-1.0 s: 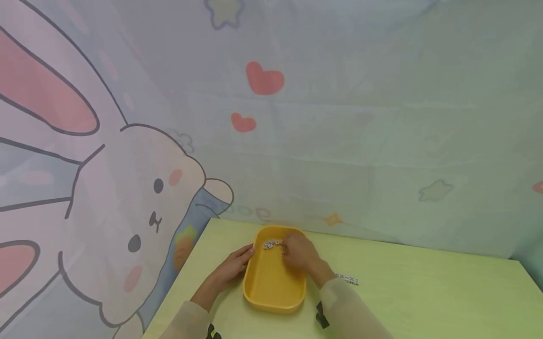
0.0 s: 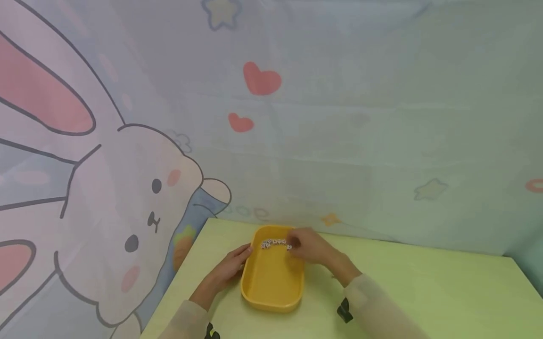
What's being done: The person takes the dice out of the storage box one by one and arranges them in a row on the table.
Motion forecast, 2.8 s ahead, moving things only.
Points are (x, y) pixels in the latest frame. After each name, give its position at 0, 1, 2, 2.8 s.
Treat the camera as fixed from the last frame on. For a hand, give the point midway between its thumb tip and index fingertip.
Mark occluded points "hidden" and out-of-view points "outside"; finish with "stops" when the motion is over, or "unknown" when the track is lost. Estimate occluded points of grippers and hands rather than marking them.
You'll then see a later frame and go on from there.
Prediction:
small white die: (289, 248) (352, 265) (360, 273) hidden
right hand: (287, 244) (344, 261) (353, 268) unknown

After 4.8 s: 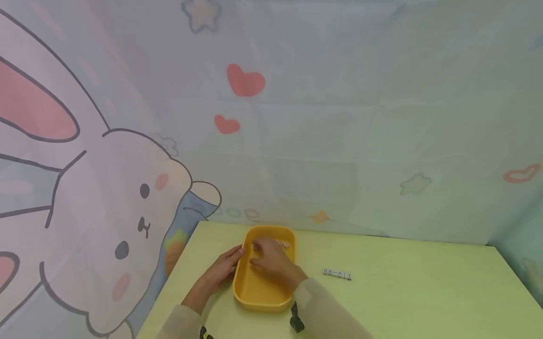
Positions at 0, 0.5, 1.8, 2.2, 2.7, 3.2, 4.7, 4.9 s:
small white die: hidden hidden (254, 263) (255, 263) (270, 251) (304, 249) (355, 278) (355, 278)
right hand: (252, 247) (253, 246) (255, 258) (255, 257) (269, 247) (300, 246) (346, 273) (345, 273)

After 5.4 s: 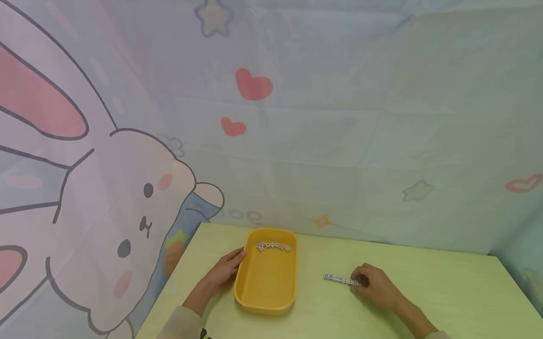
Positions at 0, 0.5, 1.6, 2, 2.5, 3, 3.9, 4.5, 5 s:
small white die: hidden hidden hidden hidden hidden (259, 264) (271, 257) (314, 256) (349, 268)
right hand: (344, 277) (318, 261) (256, 238) (257, 244) (257, 247) (258, 259) (268, 253) (308, 252) (341, 264)

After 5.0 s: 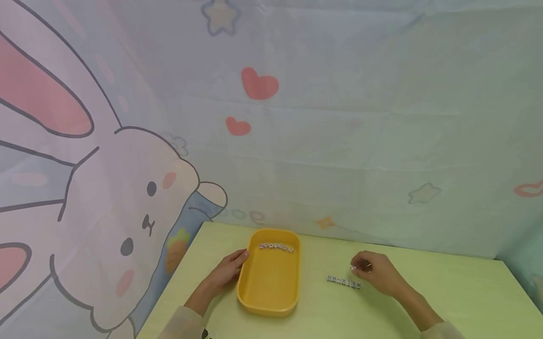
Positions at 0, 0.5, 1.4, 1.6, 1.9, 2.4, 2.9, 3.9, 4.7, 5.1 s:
small white die: (353, 267) (365, 284) stops
right hand: (345, 264) (356, 278) (351, 280) (352, 280) (350, 278) (311, 257) (275, 242) (257, 247) (260, 255) (264, 256)

